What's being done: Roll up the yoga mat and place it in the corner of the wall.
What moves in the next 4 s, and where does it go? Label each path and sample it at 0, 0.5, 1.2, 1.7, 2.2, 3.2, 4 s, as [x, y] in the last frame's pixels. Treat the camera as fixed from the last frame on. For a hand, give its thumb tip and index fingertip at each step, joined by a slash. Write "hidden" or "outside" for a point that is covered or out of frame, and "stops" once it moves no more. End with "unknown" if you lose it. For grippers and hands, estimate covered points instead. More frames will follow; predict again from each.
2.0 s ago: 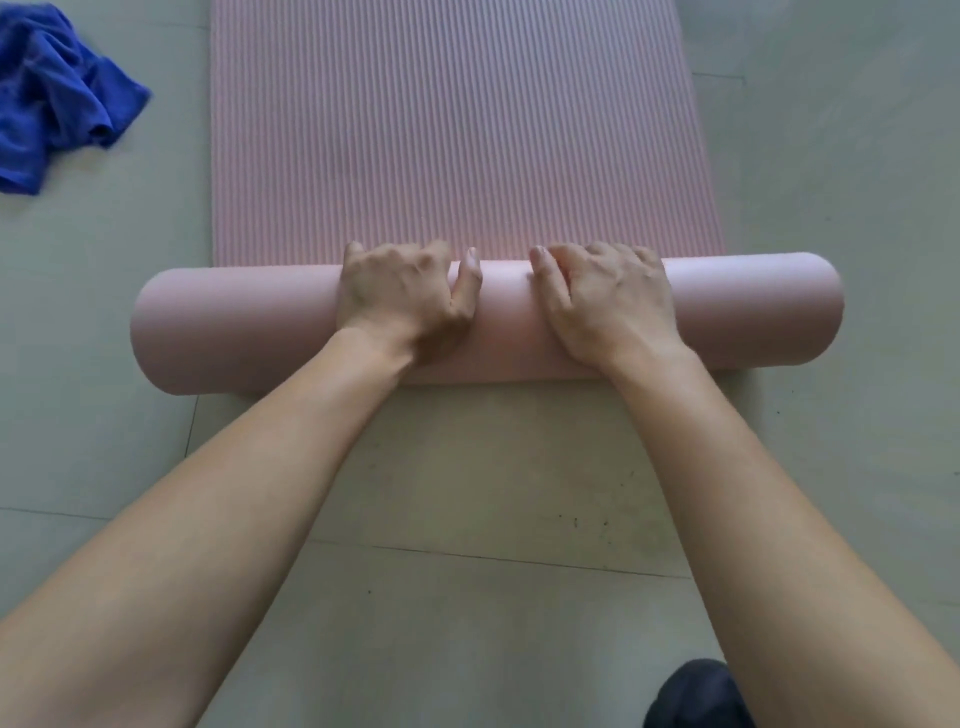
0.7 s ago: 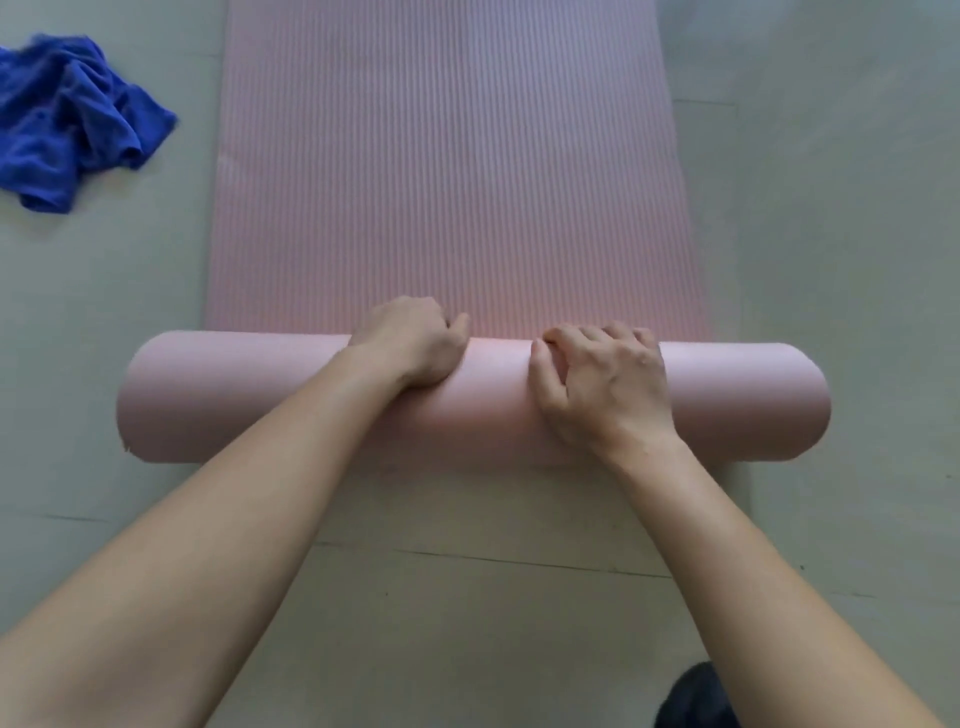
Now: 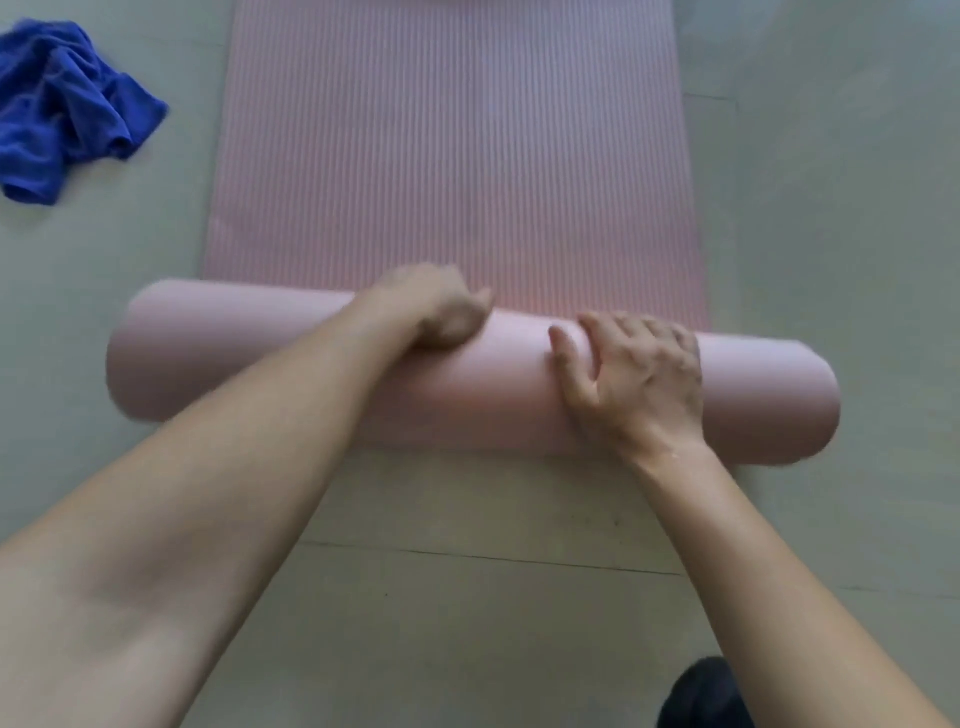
pink yoga mat: [473, 315] [473, 280] [479, 273] [483, 295] [488, 252] [455, 352] [445, 247]
left hand: [488, 280]/[444, 293] [490, 299]/[448, 286] [479, 289]/[450, 278] [476, 217]/[448, 248] [485, 370]/[461, 211] [499, 390]/[489, 297] [485, 290]/[445, 160]
right hand: [562, 334]/[587, 318] [599, 216]/[611, 222] [603, 196]/[611, 218] [579, 314]/[607, 275] [566, 176]/[581, 169] [540, 426]/[568, 230] [610, 211]/[580, 258]

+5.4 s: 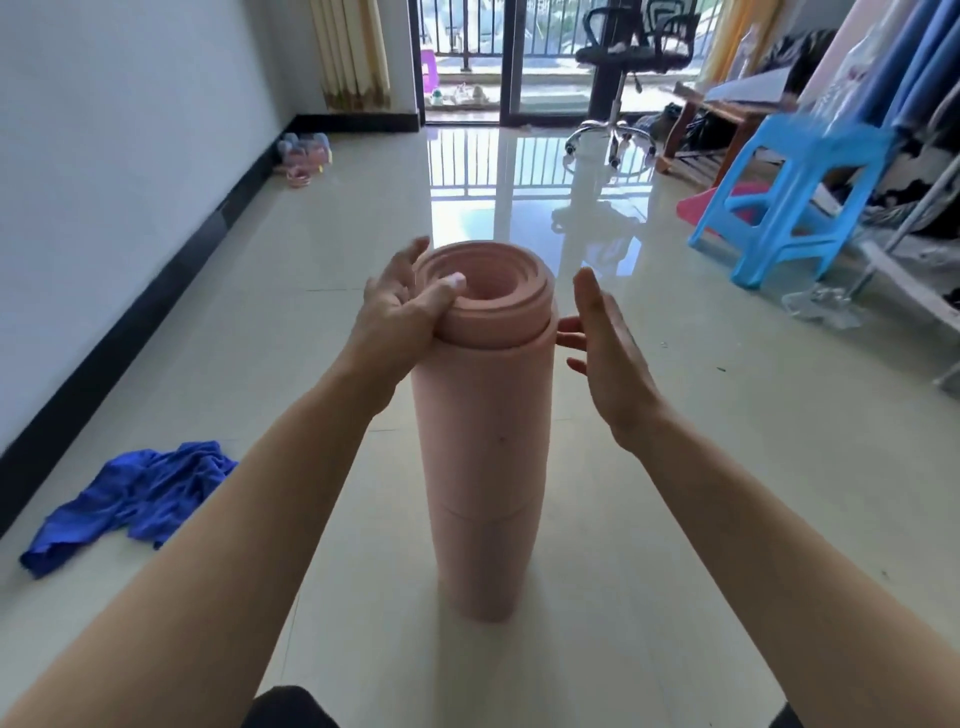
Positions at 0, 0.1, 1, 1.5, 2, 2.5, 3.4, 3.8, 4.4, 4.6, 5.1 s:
pink yoga mat: [485, 428] [485, 431] [471, 441] [473, 438] [501, 488] outside outside outside outside outside outside
left hand: [463, 271]/[446, 243] [464, 299]/[444, 240] [428, 301]/[375, 276] [424, 311]/[378, 270] [471, 397]/[385, 353] unknown
right hand: [585, 272]/[558, 283] [586, 251]/[557, 281] [495, 303]/[523, 309] [496, 309]/[506, 334] [591, 401]/[589, 360] unknown

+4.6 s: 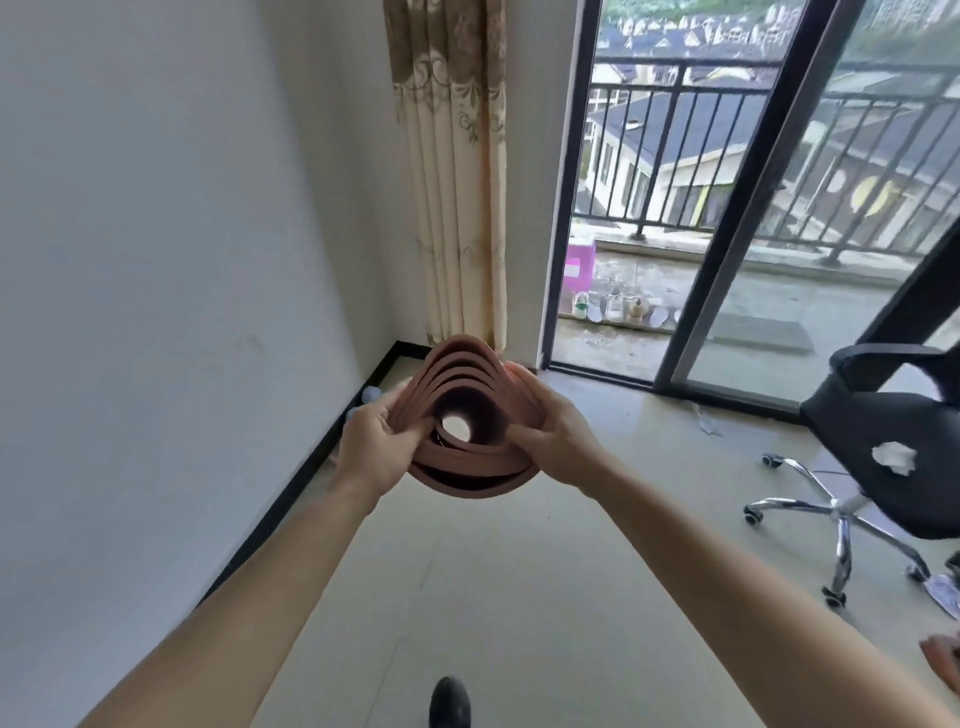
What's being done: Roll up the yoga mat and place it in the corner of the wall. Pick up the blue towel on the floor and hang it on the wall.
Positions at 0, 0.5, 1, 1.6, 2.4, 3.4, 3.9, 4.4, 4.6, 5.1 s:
pink yoga mat: [466, 417] [464, 304] [446, 262] [403, 271] [392, 302] [426, 185] hidden hidden hidden hidden
left hand: [439, 414]/[427, 382] [442, 273]/[437, 262] [436, 242]/[430, 238] [390, 247]/[384, 247] [383, 287]/[370, 283] [324, 138]/[296, 123] [380, 243]/[349, 238] [309, 568]/[248, 657] outside unknown
right hand: [512, 432]/[502, 365] [482, 279]/[470, 248] [466, 233]/[455, 220] [414, 237]/[403, 236] [400, 276]/[400, 274] [335, 143]/[318, 128] [325, 240]/[282, 214] [213, 492]/[121, 504] outside unknown

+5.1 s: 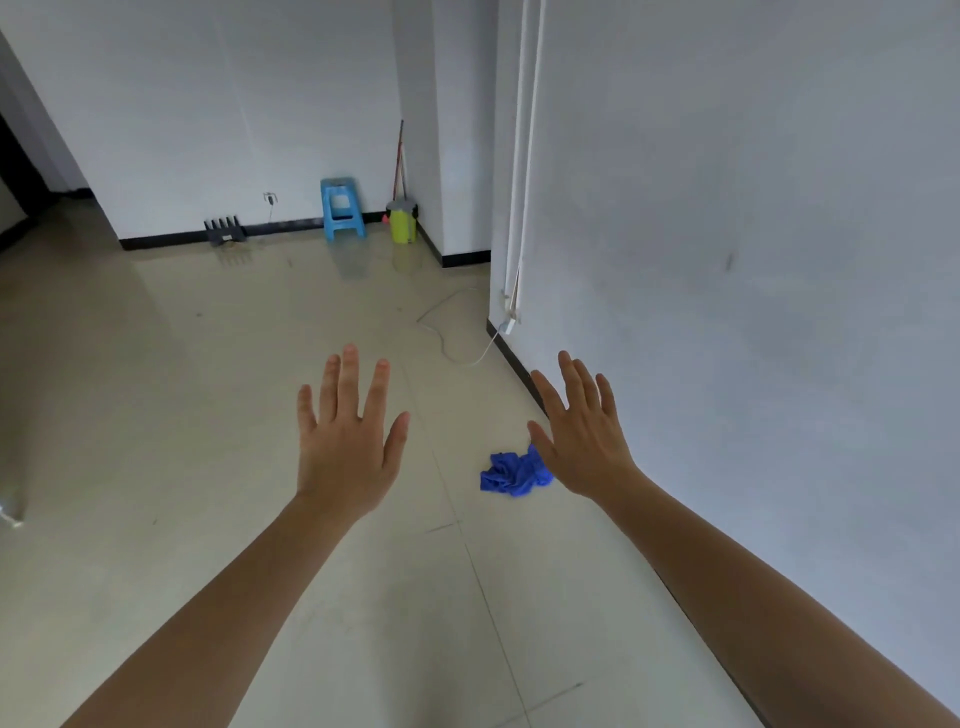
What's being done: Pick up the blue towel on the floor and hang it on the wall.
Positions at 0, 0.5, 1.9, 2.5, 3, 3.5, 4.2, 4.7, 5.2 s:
blue towel: [514, 473] [514, 473] [522, 467] [515, 438] [549, 328] [551, 239] [572, 320] [578, 577] outside
left hand: [400, 416]/[375, 366] [455, 312]/[448, 291] [499, 474]/[513, 461] [488, 429]/[492, 427] [505, 284]/[517, 280] [527, 199]/[534, 206] [604, 246]/[604, 258] [700, 424]/[680, 431] outside
right hand: [534, 428]/[544, 379] [549, 349]/[561, 319] [518, 487]/[529, 483] [527, 433]/[525, 435] [558, 325]/[559, 323] [570, 256]/[597, 240] [576, 318]/[573, 324] [639, 664]/[622, 649] unknown

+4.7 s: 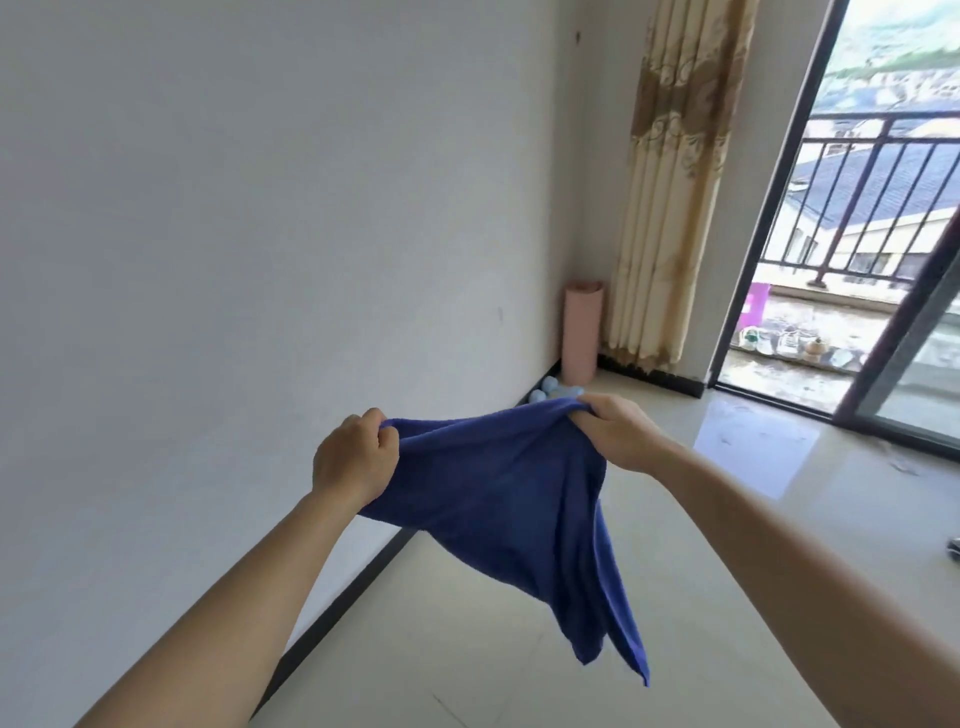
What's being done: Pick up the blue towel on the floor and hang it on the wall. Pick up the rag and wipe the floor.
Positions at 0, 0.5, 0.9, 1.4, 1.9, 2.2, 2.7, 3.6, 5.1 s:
blue towel: [518, 495] [603, 363] [652, 298] [693, 246] [621, 196] [604, 143] [598, 90] [587, 108] hidden
left hand: [374, 427]/[377, 444] [542, 317]/[557, 320] [648, 247]/[647, 249] [651, 187]/[653, 191] [608, 150]/[607, 151] [598, 104]/[595, 105] [582, 40]/[578, 37] [549, 83]/[545, 71] [733, 205]/[758, 192]
right hand: [574, 406]/[564, 428] [610, 284]/[601, 299] [667, 227]/[654, 236] [690, 200]/[697, 204] [638, 138]/[638, 144] [619, 90]/[618, 94] [601, 56]/[596, 53] [577, 69]/[577, 56] [636, 223]/[619, 201]

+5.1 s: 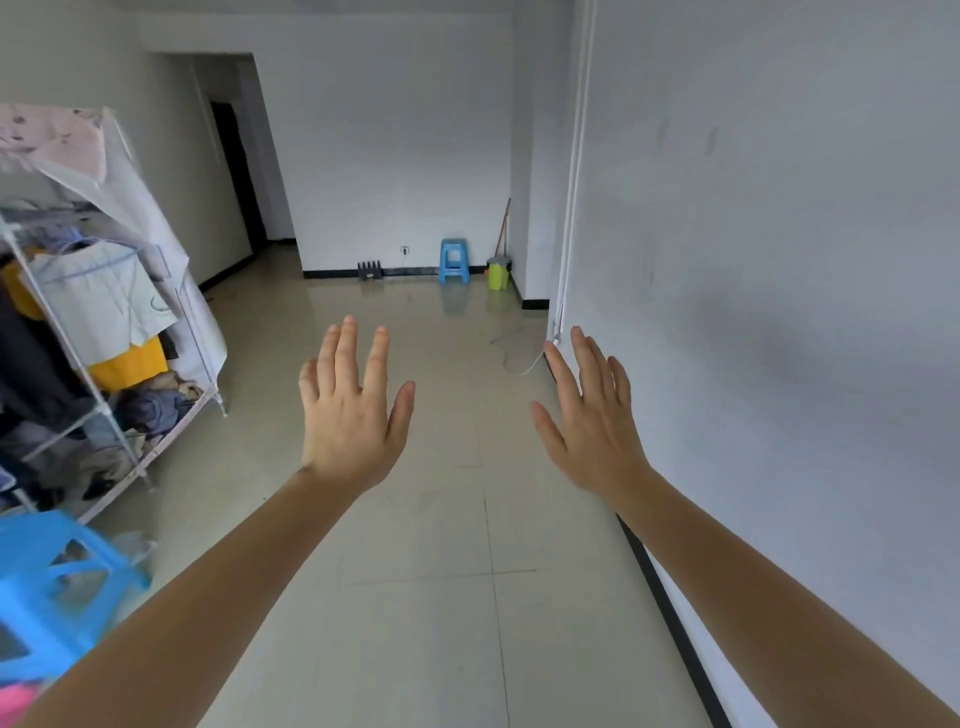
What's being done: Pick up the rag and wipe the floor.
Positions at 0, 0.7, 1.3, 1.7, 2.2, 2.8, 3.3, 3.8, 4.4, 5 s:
left hand: [403, 383]/[376, 338] [432, 269]/[421, 252] [392, 229]/[383, 220] [413, 226]/[408, 217] [398, 204]/[391, 198] [412, 200]/[410, 194] [421, 193]/[419, 188] [422, 186]/[421, 183] [435, 188]/[434, 187] [439, 199]/[439, 200]
right hand: [540, 403]/[555, 350] [488, 279]/[497, 262] [433, 236]/[439, 223] [442, 234]/[449, 223] [424, 212]/[429, 203] [432, 203]/[437, 197] [439, 200]/[443, 193] [439, 193]/[442, 188] [452, 193]/[455, 190] [453, 205]/[455, 204]

